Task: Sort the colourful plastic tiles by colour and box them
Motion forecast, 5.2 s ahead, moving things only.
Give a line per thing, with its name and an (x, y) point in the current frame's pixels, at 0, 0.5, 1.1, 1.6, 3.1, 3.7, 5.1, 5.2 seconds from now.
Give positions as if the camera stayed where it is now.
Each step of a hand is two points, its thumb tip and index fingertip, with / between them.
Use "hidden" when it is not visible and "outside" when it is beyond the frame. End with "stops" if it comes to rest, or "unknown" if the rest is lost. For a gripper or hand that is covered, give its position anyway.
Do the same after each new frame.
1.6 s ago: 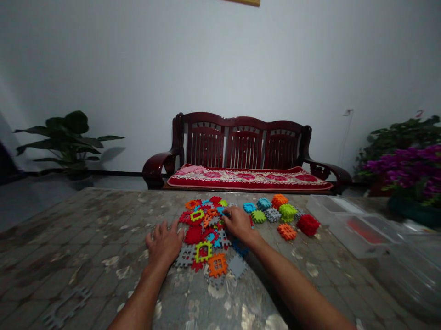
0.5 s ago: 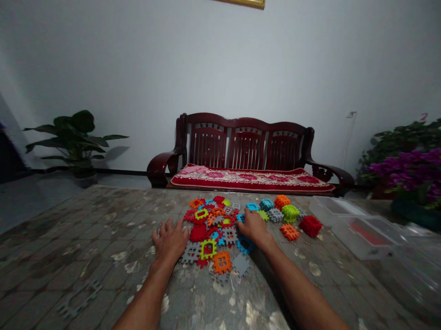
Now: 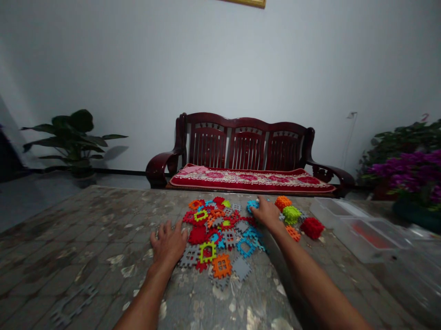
blue plastic frame tile: (245, 247) (245, 247) (245, 247) (243, 245) (250, 234) (248, 235) (253, 204) (252, 204)
right hand: (253, 207)/(259, 199) (253, 207)/(256, 205) (255, 241)/(249, 232) (249, 255)/(247, 254) (255, 241)/(253, 224) (253, 245)/(249, 224) (258, 206)/(259, 198) (257, 206)/(258, 199)

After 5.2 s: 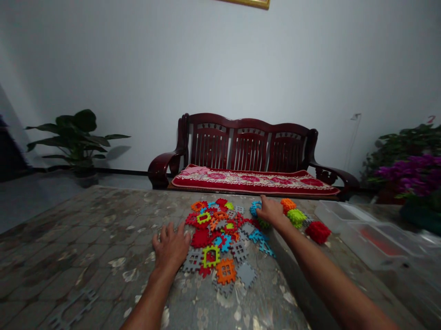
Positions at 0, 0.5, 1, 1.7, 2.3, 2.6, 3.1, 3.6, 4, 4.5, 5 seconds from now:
grey solid plastic tile: hidden hidden hidden hidden (249, 232) (260, 250) (260, 253) (264, 251) (305, 205) (311, 214) (311, 217)
right hand: (260, 209)/(262, 202) (258, 211)/(251, 198) (258, 217)/(249, 205) (255, 213)/(248, 202) (254, 228)/(252, 232) (268, 235)/(262, 229) (258, 259)/(260, 243) (263, 257)/(261, 244) (297, 209)/(296, 199) (309, 214)/(307, 209) (309, 215)/(306, 209)

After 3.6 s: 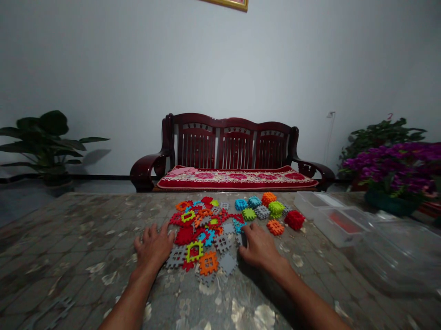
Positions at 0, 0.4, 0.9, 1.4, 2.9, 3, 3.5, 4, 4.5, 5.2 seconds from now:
grey solid plastic tile: (242, 240) (279, 196) (287, 204) (288, 207) (284, 206) (284, 205) (285, 207) (287, 210) stops
left hand: (169, 232)/(166, 223) (169, 232)/(166, 223) (168, 232)/(165, 224) (168, 232)/(164, 224) (169, 231)/(165, 224) (169, 231)/(165, 224) (169, 231)/(165, 224) (169, 232)/(165, 223) (170, 234)/(167, 224) (170, 236)/(175, 226)
right hand: (243, 246)/(243, 235) (275, 201)/(275, 192) (287, 204)/(286, 200) (288, 205)/(286, 201) (287, 211)/(279, 204) (289, 211)/(281, 202) (288, 209)/(283, 202) unknown

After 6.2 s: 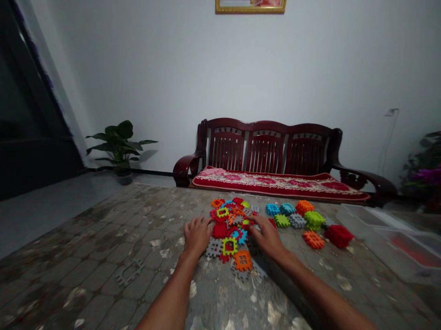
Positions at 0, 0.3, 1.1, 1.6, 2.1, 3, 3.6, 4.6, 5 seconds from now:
orange tile with round hole: (236, 220) (234, 217) (286, 239) (289, 248) (290, 250) (314, 236) stops
right hand: (253, 228)/(247, 220) (240, 217)/(239, 213) (296, 242)/(289, 237) (292, 255)/(290, 239) (296, 259)/(292, 240) (314, 242)/(323, 231) (312, 244)/(321, 230) (263, 233)/(261, 224) (250, 257)/(246, 247)

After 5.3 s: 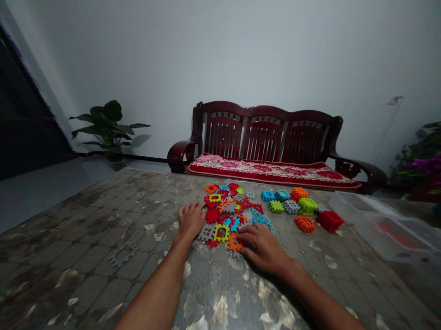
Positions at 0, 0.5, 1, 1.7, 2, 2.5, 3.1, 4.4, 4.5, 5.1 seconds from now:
orange window tile: (236, 242) (249, 222) (264, 224) (265, 221) (283, 197) (302, 187) (300, 191) stops
red solid plastic tile: (214, 215) (214, 215) (214, 215) (214, 215) (214, 215) (214, 215) (214, 215) (214, 215) (217, 211) (263, 221)
right hand: (240, 249)/(235, 240) (258, 218)/(252, 220) (270, 218)/(268, 212) (268, 229)/(266, 213) (282, 202)/(285, 196) (302, 190)/(309, 186) (301, 192)/(307, 187) (217, 215)/(217, 215) (223, 209)/(222, 210) (271, 215)/(266, 211)

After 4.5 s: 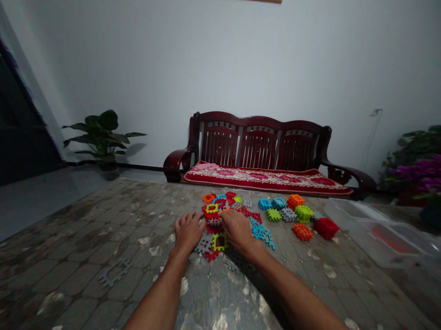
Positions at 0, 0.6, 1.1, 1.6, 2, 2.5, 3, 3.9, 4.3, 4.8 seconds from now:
red solid plastic tile: (215, 222) (262, 231) (261, 231) (272, 231) (272, 231) (334, 215) (328, 223) stops
red plastic frame tile: hidden hidden hidden hidden hidden hidden hidden (240, 214) (238, 211) (257, 220)
right hand: (221, 220)/(220, 221) (268, 224)/(264, 220) (259, 235)/(262, 225) (272, 234)/(273, 223) (272, 233)/(274, 220) (327, 218)/(336, 207) (326, 226)/(333, 212) (244, 222)/(237, 207) (240, 221)/(237, 205) (259, 228)/(258, 213)

